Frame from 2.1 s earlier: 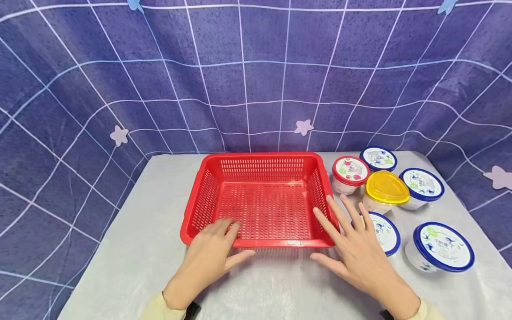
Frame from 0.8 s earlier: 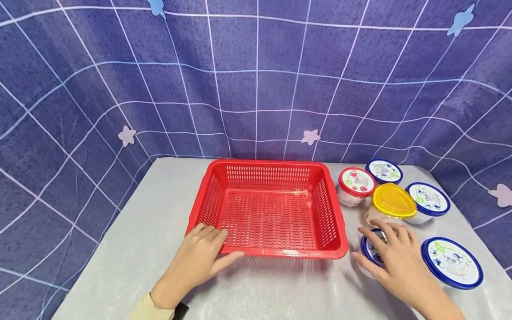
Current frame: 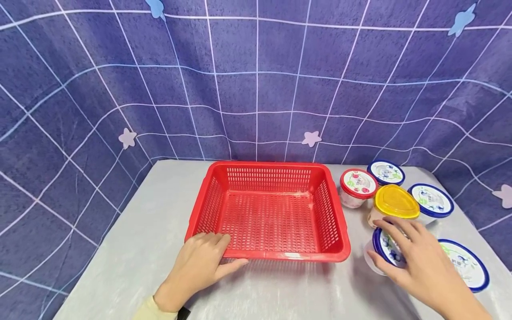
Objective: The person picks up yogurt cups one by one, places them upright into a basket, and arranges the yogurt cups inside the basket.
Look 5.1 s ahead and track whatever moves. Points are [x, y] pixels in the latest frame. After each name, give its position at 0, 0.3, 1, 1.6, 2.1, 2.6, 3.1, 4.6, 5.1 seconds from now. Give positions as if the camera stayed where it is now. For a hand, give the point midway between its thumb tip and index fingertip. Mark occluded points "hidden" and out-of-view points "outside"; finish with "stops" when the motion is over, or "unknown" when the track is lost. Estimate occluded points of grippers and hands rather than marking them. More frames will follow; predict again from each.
blue-lidded yogurt cup: [389, 251] [385, 231] [318, 194] [304, 195] stops
right hand: [364, 238] [363, 222] [303, 187] [283, 191] [284, 195] [280, 195] [293, 207] [397, 216] [421, 233]

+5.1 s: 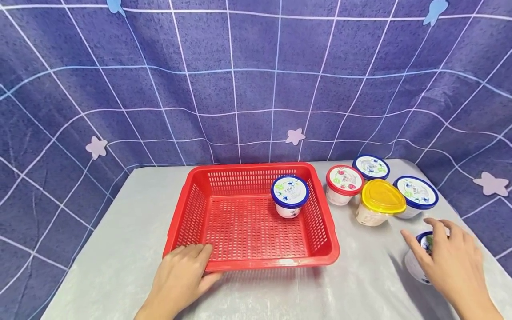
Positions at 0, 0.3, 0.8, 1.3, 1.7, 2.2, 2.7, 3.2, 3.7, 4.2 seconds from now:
blue-lidded yogurt cup: [432, 258] [430, 257] [430, 259] [415, 256] [408, 252] [381, 243] [354, 240] [327, 232] [308, 233] [302, 233]
right hand: [408, 228] [403, 237] [406, 240] [396, 235] [393, 234] [366, 227] [339, 223] [310, 223] [286, 225] [275, 225]

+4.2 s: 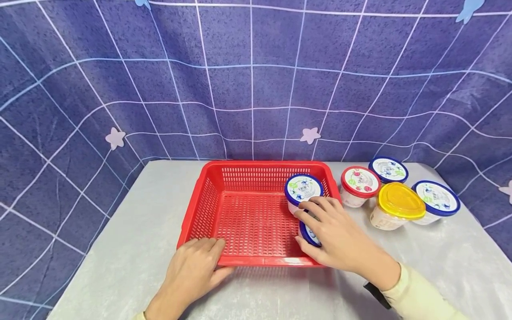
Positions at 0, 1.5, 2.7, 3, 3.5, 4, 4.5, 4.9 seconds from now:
blue-lidded yogurt cup: [316, 233] [306, 236] stops
yellow-lidded yogurt cup: [397, 206] [397, 206] [393, 206] [392, 206] [394, 205] [395, 187] [382, 181] [356, 186]
right hand: [289, 223] [281, 229] [364, 187] [368, 191] [373, 192] [380, 174] [370, 175] [343, 182]

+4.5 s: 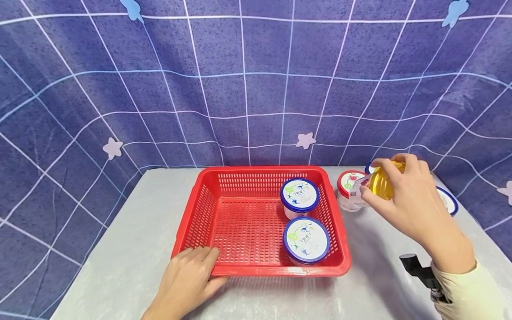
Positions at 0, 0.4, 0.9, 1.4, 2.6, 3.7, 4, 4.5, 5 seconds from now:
yellow-lidded yogurt cup: [374, 185] [348, 191] [325, 191] [284, 183] [250, 188] [259, 194] [264, 193] stops
right hand: [364, 179] [336, 187] [309, 188] [267, 179] [231, 189] [239, 197] [250, 192] [279, 183] [309, 182]

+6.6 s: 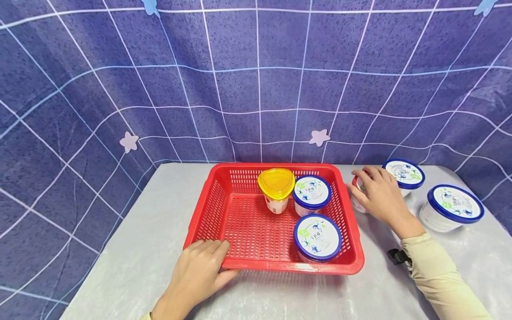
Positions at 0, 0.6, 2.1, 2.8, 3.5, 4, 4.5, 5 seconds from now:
red-lidded yogurt cup: [366, 191] [369, 185] [304, 199] [287, 217] [267, 222] [265, 229] [268, 233] [269, 232]
right hand: [346, 180] [353, 173] [278, 198] [261, 224] [243, 231] [241, 241] [246, 246] [244, 245]

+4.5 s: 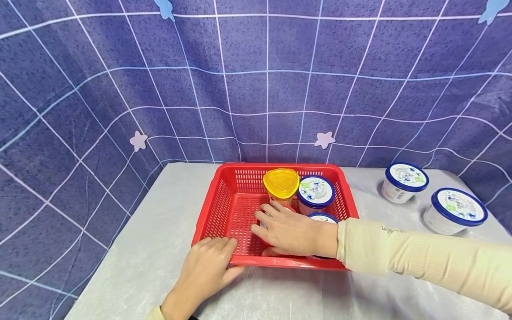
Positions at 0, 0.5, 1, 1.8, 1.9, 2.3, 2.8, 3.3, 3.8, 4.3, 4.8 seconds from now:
right hand: [253, 243] [251, 242] [255, 234] [303, 224] [308, 223] [321, 222] [349, 200] [410, 169] [433, 176] [433, 189] [431, 190]

